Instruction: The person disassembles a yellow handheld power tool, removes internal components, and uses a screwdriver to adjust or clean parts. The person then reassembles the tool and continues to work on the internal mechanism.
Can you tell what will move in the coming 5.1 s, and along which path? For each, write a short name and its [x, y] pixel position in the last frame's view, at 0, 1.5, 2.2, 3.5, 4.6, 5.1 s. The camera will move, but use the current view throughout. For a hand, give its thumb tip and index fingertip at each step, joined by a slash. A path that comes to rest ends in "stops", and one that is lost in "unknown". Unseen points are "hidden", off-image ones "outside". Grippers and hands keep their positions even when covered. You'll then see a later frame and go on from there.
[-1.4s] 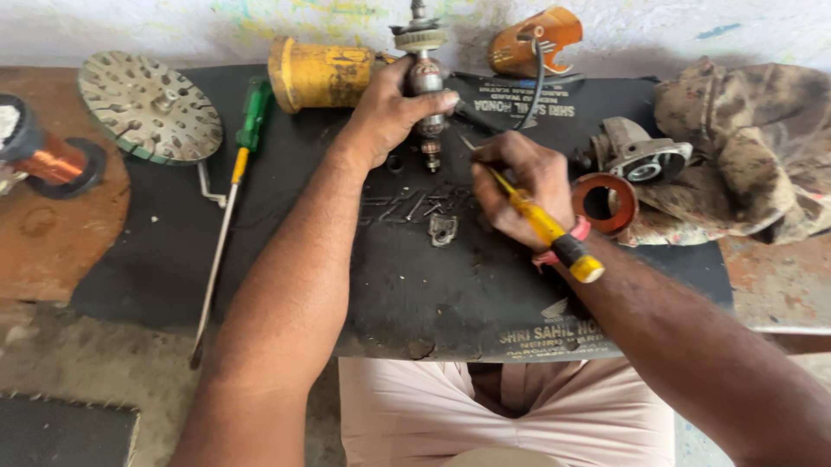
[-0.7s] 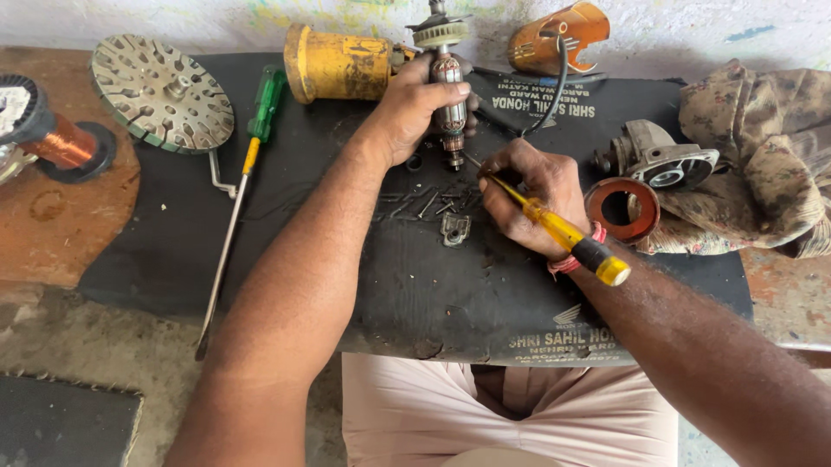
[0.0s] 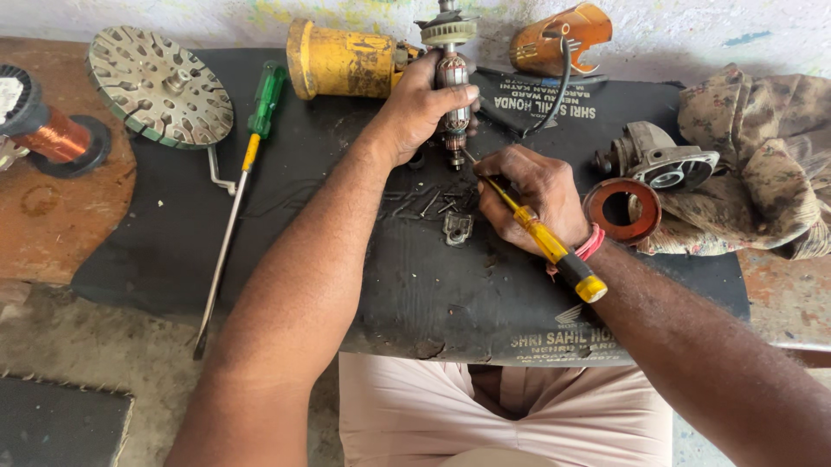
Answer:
right hand: [490, 189]/[485, 174] [483, 185]/[482, 173] [482, 181]/[481, 172] [479, 176]/[479, 167] [479, 184]/[485, 173] [470, 183]/[480, 174]

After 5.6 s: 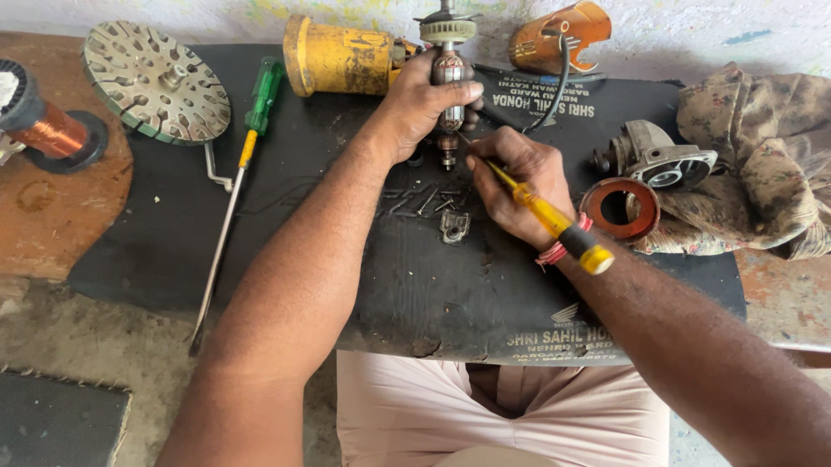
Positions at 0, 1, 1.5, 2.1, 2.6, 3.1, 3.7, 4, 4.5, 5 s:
yellow screwdriver with black band: [543, 211] [546, 212] [554, 203] [548, 214] [558, 219] [541, 221] [548, 215] [546, 212] [538, 223] [543, 220]
right hand: [473, 161]/[481, 153] [472, 165]/[483, 157] [474, 161]/[485, 157] [471, 179]/[481, 174] [481, 173]/[492, 166] [471, 173]/[479, 163] [472, 167]/[481, 160] [469, 167]/[478, 158] [466, 178]/[474, 169] [467, 177]/[474, 169]

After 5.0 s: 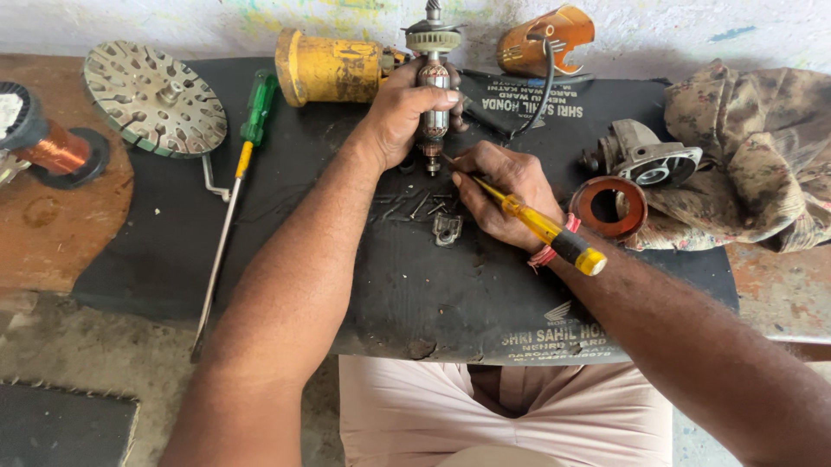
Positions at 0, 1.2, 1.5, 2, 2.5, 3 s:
yellow screwdriver with black band: [531, 219] [562, 215] [557, 213] [552, 217] [545, 217] [540, 213]
left hand: [451, 95]/[454, 79] [464, 73]/[460, 69] [452, 62]/[458, 60] [457, 68]/[466, 65] [463, 72]/[464, 68] [467, 74]/[462, 70]
right hand: [456, 179]/[463, 171] [483, 171]/[489, 165] [479, 172]/[487, 166] [480, 172]/[484, 167] [473, 174]/[481, 167] [467, 170]/[471, 163]

